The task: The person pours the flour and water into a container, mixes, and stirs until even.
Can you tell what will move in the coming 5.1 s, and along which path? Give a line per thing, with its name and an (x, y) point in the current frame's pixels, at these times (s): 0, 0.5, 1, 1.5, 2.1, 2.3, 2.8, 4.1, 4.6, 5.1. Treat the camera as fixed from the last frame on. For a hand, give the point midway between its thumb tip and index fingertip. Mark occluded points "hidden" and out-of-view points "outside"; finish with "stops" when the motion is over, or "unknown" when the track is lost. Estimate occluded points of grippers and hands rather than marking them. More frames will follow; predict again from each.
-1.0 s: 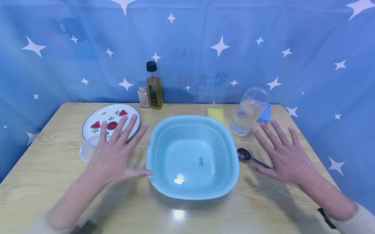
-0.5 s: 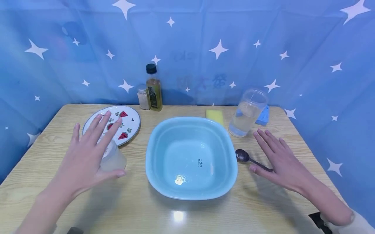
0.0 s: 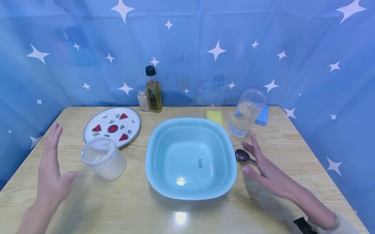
translucent plastic flour jar: (104, 158) (104, 158) (102, 158) (94, 155) (116, 133) (132, 131) (153, 135) (170, 144) (176, 148) (180, 147)
left hand: (74, 147) (74, 150) (104, 154) (100, 155) (123, 136) (138, 133) (159, 136) (177, 145) (182, 148) (186, 150)
right hand: (253, 152) (240, 158) (238, 160) stops

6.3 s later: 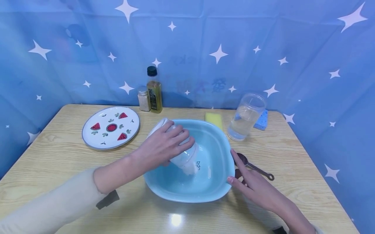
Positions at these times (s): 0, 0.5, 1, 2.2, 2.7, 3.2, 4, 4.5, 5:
translucent plastic flour jar: (180, 150) (181, 150) (174, 144) (133, 128) (108, 134) (96, 150) (99, 164) stops
left hand: (187, 154) (187, 156) (180, 145) (137, 126) (113, 131) (100, 145) (104, 161) (104, 162) (72, 177)

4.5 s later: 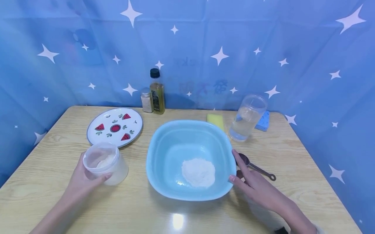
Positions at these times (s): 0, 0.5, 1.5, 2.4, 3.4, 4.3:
tall clear plastic cup: (248, 118) (248, 118) (248, 118) (248, 118) (248, 118) (255, 111)
left hand: (109, 161) (80, 173) (159, 171) unknown
right hand: (237, 163) (237, 164) (238, 164) (244, 159) (256, 115) (260, 107)

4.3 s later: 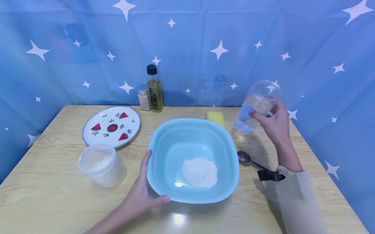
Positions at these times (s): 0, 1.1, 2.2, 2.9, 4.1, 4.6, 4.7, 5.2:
tall clear plastic cup: (257, 107) (238, 126) (235, 129) (240, 128) (243, 134) (243, 136) (243, 137) (244, 143)
right hand: (262, 104) (243, 128) (242, 130) (247, 130) (250, 134) (249, 138) (249, 138) (251, 143)

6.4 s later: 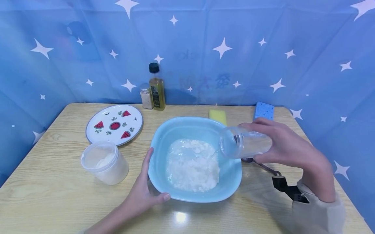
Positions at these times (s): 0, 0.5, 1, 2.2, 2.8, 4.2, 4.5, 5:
tall clear plastic cup: (245, 142) (242, 143) (245, 142) (244, 136) (236, 142) (258, 111) (256, 113) (254, 113)
right hand: (252, 143) (246, 144) (251, 142) (247, 139) (244, 142) (262, 107) (261, 108) (264, 116)

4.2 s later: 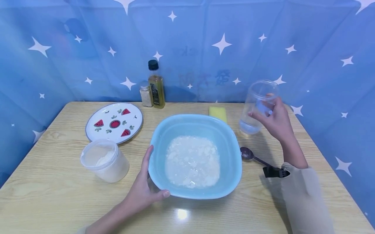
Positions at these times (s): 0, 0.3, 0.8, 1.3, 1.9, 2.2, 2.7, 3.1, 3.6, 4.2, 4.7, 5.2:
dark metal spoon: (256, 159) (256, 159) (256, 159) (256, 161) (257, 157) (266, 146) (248, 138) (215, 145) (209, 135) (208, 133) (203, 140) (211, 137)
right hand: (262, 103) (261, 104) (264, 113) (271, 163) (277, 163) (285, 154) (272, 144) (234, 145) (221, 138) (221, 135) (217, 137) (224, 134)

